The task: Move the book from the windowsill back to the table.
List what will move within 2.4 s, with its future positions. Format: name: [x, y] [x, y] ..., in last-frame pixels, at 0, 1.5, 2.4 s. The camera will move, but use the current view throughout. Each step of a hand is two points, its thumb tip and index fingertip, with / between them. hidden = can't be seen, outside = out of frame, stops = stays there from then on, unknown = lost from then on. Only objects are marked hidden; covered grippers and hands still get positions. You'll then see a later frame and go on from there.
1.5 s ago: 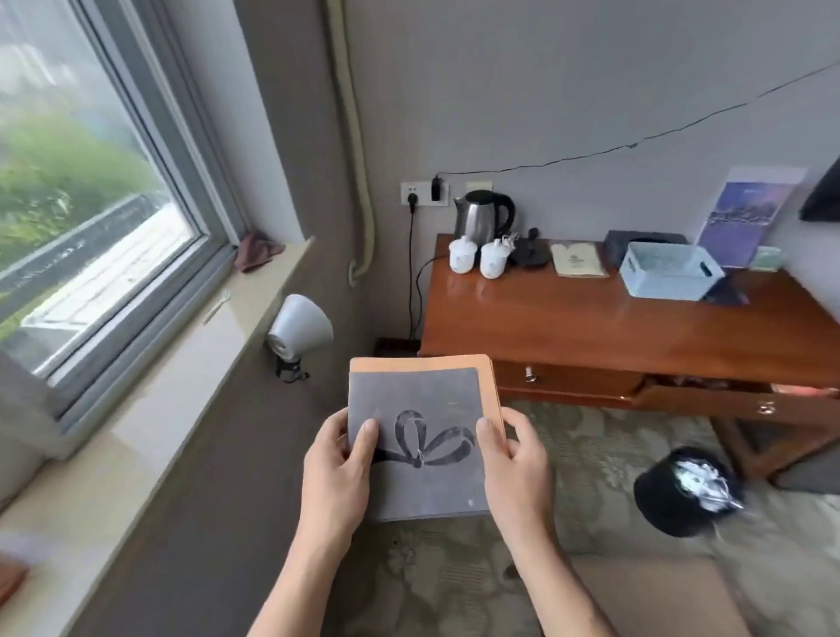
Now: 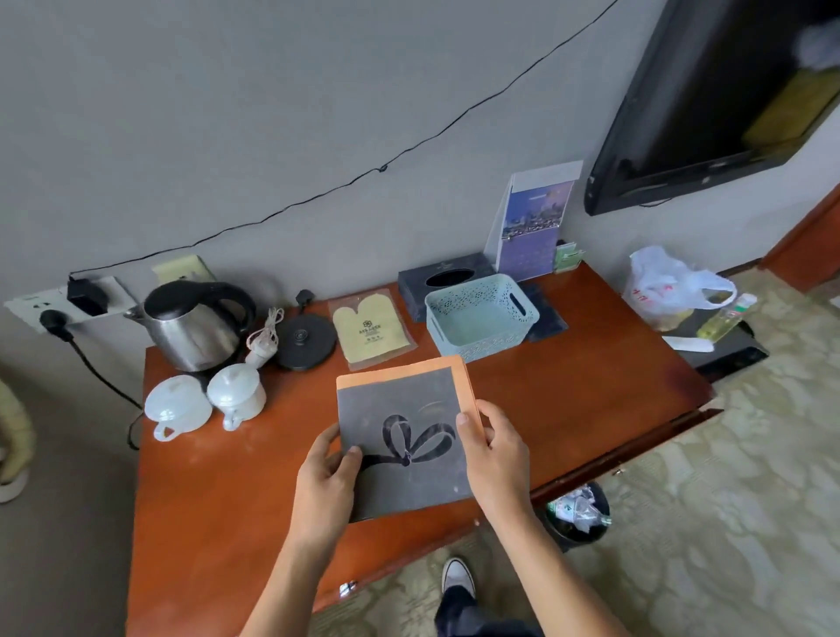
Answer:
gray and orange books: [407, 437] [599, 294] [579, 297]
left hand: [354, 447]/[350, 424] [576, 303]/[566, 294] [563, 307]/[549, 296]
right hand: [465, 413]/[462, 409] [626, 280]/[623, 286] [600, 288]/[609, 289]

